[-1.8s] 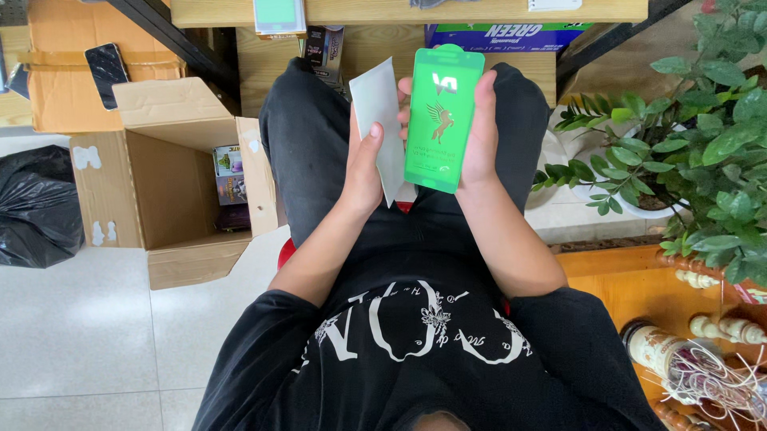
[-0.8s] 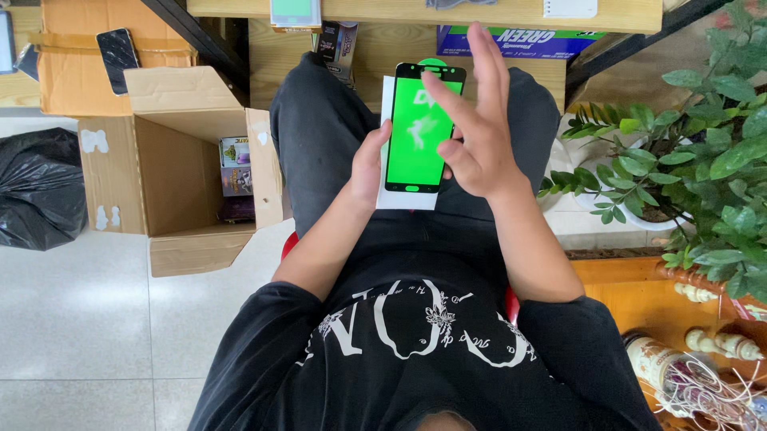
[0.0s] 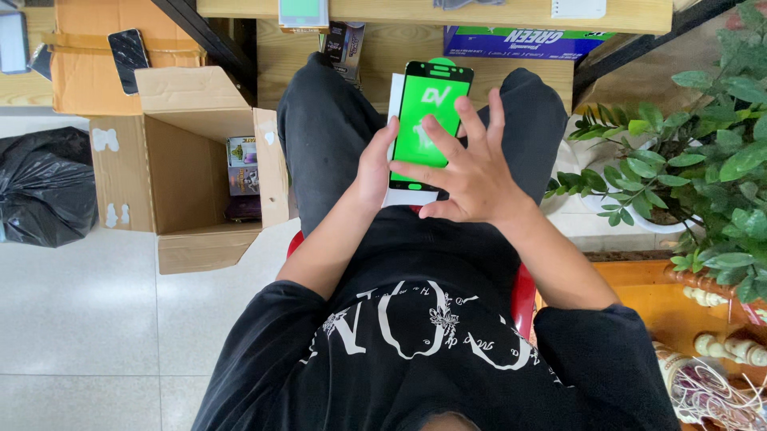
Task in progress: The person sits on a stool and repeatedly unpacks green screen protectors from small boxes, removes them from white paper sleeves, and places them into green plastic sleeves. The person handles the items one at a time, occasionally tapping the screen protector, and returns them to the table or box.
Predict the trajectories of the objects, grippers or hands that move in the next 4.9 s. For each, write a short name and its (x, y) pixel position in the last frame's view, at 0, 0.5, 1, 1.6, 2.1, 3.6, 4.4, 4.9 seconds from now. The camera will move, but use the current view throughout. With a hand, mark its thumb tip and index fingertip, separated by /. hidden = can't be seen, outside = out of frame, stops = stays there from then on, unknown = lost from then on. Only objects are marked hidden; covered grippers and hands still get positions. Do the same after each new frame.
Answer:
green screen protector: (429, 127) (443, 154) (475, 145) (577, 93) (513, 96) (422, 71) (417, 78) (418, 83)
white paper sleeve: (403, 146) (418, 166) (423, 179) (443, 175) (449, 181) (422, 71) (417, 78) (418, 83)
stack of sleeved screen protectors: (302, 11) (302, 11) (302, 11) (302, 11) (302, 11) (302, 11) outside outside
left hand: (402, 107)/(442, 111) (414, 140)/(468, 140) (419, 139)/(446, 146) (444, 162)/(443, 165) (448, 161)/(448, 164) (312, 10)/(300, 2) (313, 7)/outside (301, 1)/outside
right hand: (414, 219)/(388, 168) (479, 147)/(447, 70) (535, 127)/(484, 57) (704, 59)/(573, 16) (603, 42)/(532, 13) (432, 90)/(440, 100) (425, 93)/(437, 105) (426, 98)/(440, 110)

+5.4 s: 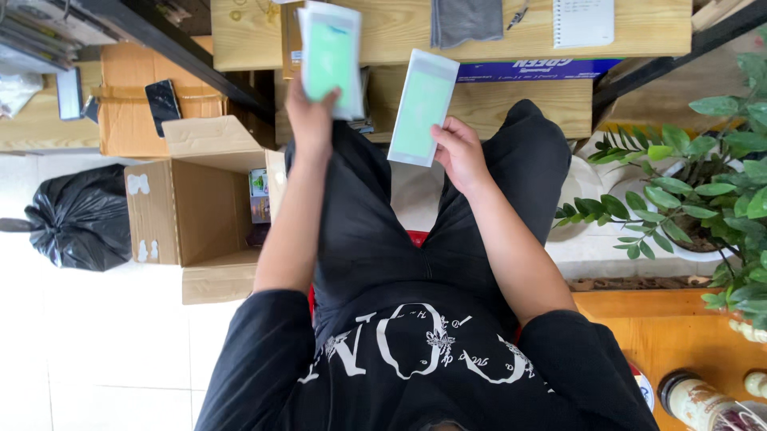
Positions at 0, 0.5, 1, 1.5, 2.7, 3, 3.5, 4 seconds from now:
green screen protector: (423, 109) (414, 122) (437, 111) hidden hidden hidden hidden hidden
white paper sleeve: (423, 109) (414, 122) (437, 111) hidden hidden hidden hidden hidden
stack of sleeved screen protectors: (331, 60) (411, 121) (392, 123) (400, 132) outside (400, 1) (409, 13) (447, 90)
small gold box: (291, 40) (291, 40) (291, 40) (291, 40) (291, 40) (291, 40) (303, 28) (390, 108)
left hand: (338, 92)/(316, 70) (399, 128)/(405, 113) (395, 132)/(401, 122) (396, 125)/(402, 118) (408, 33)/(393, 18) (408, 34)/(392, 25) (329, 55)/(285, 20) (397, 161)/(378, 97)
right hand: (433, 130)/(433, 133) (431, 128)/(427, 125) (448, 127)/(444, 130) (410, 148)/(407, 135) (415, 29)/(415, 12) (415, 35)/(414, 18) (419, 49)/(419, 31) (459, 117)/(461, 81)

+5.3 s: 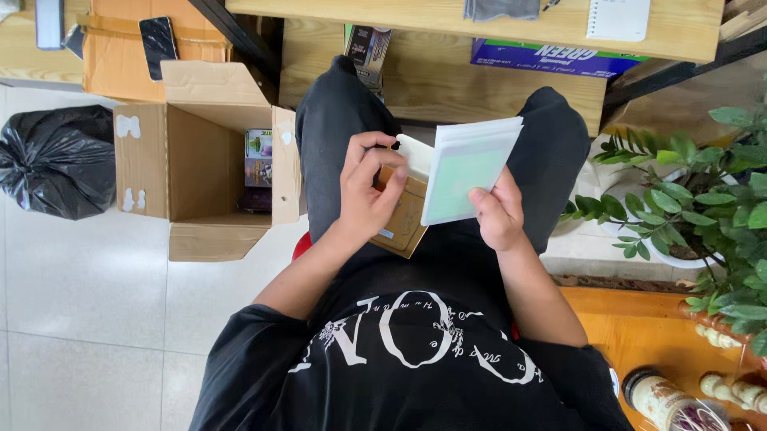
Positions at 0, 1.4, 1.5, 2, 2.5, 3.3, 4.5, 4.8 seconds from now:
stack of sleeved screen protectors: (469, 171) (468, 172) (462, 174) (445, 167) (433, 190) (400, 198) hidden hidden
small gold box: (401, 210) (415, 234) (416, 238) (415, 231) (409, 235) (400, 211) (393, 186) (390, 187)
left hand: (401, 165)/(402, 167) (405, 214)/(409, 190) (408, 216)/(412, 192) (402, 203)/(410, 200) (395, 205)/(407, 203) (367, 207)/(388, 181) (380, 186)/(385, 176) (371, 182)/(382, 178)
right hand: (475, 189)/(472, 162) (468, 199)/(466, 175) (462, 201)/(458, 179) (444, 195)/(445, 176) (436, 211)/(443, 194) (425, 201)/(444, 171) (422, 183)/(433, 167) (421, 183)/(425, 172)

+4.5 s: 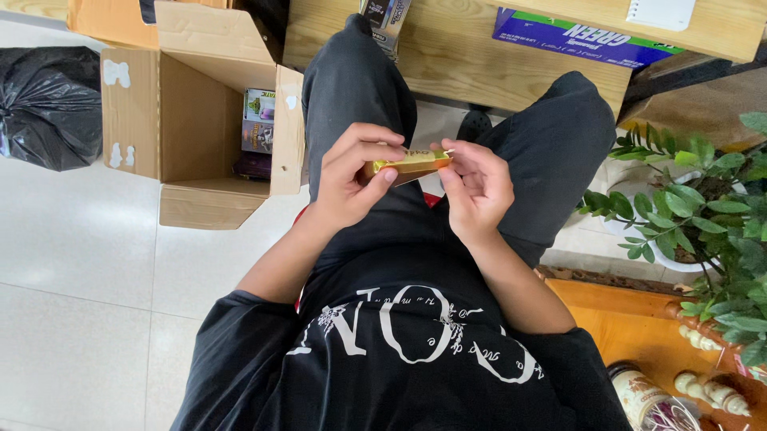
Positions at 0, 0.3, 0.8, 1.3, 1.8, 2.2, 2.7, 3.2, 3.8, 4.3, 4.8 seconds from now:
small gold box: (407, 166) (407, 167) (410, 171) (418, 170) (438, 134) (403, 132) (415, 93) outside outside stops
pen: outside outside outside outside outside outside outside outside outside outside (696, 28)
left hand: (398, 167)/(404, 156) (388, 162)/(400, 159) (404, 176)/(400, 170) (409, 176)/(385, 121) (447, 150)/(426, 60) (369, 105)/(426, 60) (384, 54)/(435, 56) outside outside (515, 62)/(524, 29) (490, 63)/(490, 26)
right hand: (440, 167)/(454, 150) (439, 166)/(445, 155) (423, 177)/(434, 168) (433, 173)/(441, 156) (474, 134)/(489, 100) (476, 127)/(468, 126) (445, 154)/(462, 120) (470, 73)/(487, 45) outside outside (645, 44)/(660, 26)

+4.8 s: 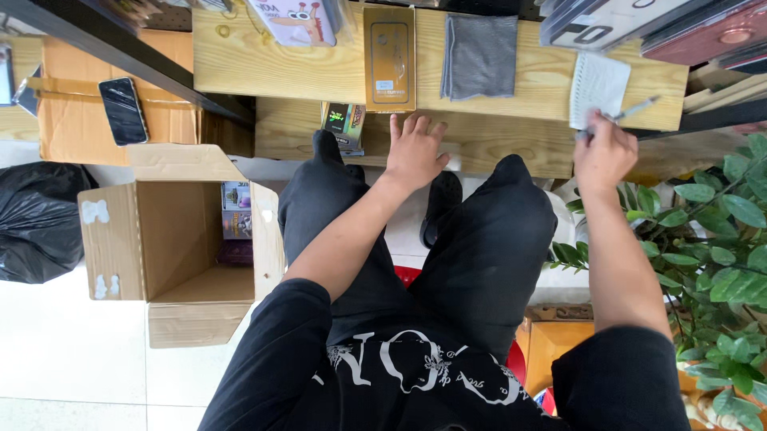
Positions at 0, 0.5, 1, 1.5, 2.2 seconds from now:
small spiral notebook: (598, 91) (478, 119) (442, 102) (449, 113) (450, 120)
pen: (621, 116) (486, 179) (499, 96) (498, 95) (484, 161)
left hand: (447, 157)/(443, 125) (453, 111)/(502, 103) (409, 77)/(452, 72) (417, 91)/(458, 88) (417, 84)/(480, 76)
right hand: (581, 127)/(590, 116) (442, 193)/(469, 168) (470, 117)/(483, 143) (531, 133)/(520, 78) (441, 144)/(444, 143)

